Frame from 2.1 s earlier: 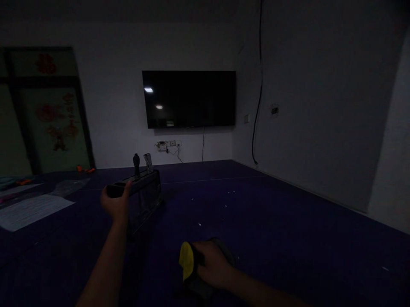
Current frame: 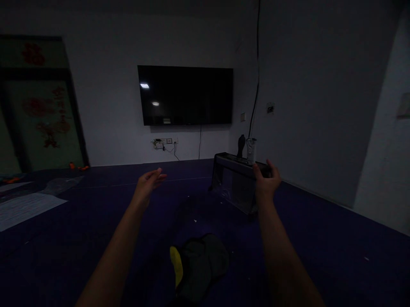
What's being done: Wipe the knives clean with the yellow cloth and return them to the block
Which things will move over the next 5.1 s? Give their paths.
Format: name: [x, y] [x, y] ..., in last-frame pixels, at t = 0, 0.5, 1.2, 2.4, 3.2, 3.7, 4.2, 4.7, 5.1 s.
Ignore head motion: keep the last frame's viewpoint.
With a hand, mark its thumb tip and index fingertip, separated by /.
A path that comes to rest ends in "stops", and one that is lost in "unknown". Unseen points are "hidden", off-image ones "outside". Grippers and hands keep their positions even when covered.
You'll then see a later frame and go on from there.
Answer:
black knife block: [238, 182] [248, 188] [245, 191] stops
yellow and grey cloth: [197, 264] [197, 264] [197, 264] [286, 209] [295, 230] [302, 244] stops
cleaver with patterned silver handle: [251, 152] [258, 159] [246, 159] stops
left hand: [163, 168]/[163, 172] [159, 171]/[155, 175] [151, 175]/[149, 172] [140, 167]/[141, 170] [140, 163]/[142, 171] [144, 166]/[143, 176] [140, 167]/[143, 171] [148, 166]/[147, 173] [137, 162]/[142, 168]
right hand: [253, 165]/[266, 159] [258, 170]/[275, 168] [241, 163]/[267, 153] [291, 165]/[284, 163] unknown

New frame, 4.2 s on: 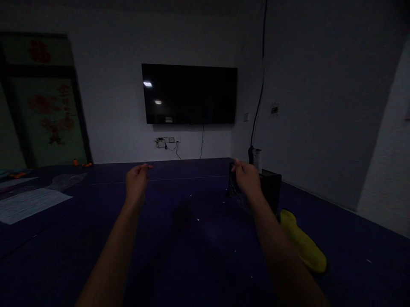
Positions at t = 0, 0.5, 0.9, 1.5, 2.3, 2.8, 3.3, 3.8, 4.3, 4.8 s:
black knife block: [255, 192] [255, 192] [255, 192] [251, 192] [251, 191] [244, 182] [227, 187] [202, 193] [178, 191] [143, 191]
cleaver with patterned silver handle: [258, 160] [258, 160] [258, 160] [258, 160] [257, 161] [257, 148] [243, 148] [227, 147] [201, 148] [156, 149]
left hand: [148, 165]/[151, 169] [156, 165]/[154, 171] [145, 161]/[150, 167] [148, 162]/[152, 169] [151, 163]/[154, 169] [158, 162]/[158, 170] [177, 176]/[172, 161] [175, 175]/[170, 161] [159, 173]/[151, 161] [137, 175]/[114, 171]
right hand: [235, 160]/[232, 173] [259, 166]/[256, 156] [280, 160]/[284, 161] [254, 170]/[284, 170] [258, 171]/[276, 169] [260, 160]/[272, 155] unknown

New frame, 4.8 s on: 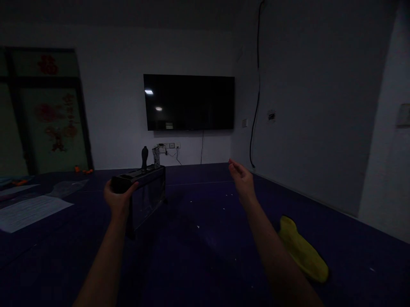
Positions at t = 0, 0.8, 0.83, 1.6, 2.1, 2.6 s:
black knife block: [143, 199] [133, 202] stops
yellow and grey cloth: [303, 250] [303, 250] [303, 250] [282, 239] [276, 237] [196, 211]
cleaver with patterned silver handle: [156, 157] [145, 163] stops
left hand: [138, 182]/[116, 179] [129, 189]/[103, 189] [129, 189]/[103, 189] unknown
right hand: [229, 164]/[227, 161] [241, 167]/[240, 168] [243, 168]/[242, 169] [268, 209]/[275, 208] [261, 195]/[259, 195] [207, 185]/[202, 171]

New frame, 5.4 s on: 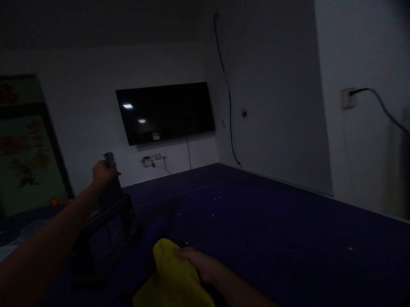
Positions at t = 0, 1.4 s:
yellow and grey cloth: [173, 280] [175, 303]
cleaver with patterned silver handle: [111, 181] [166, 248]
left hand: [116, 165]/[115, 170] [174, 273]/[171, 280]
right hand: [172, 252]/[169, 262] [171, 249]/[170, 252]

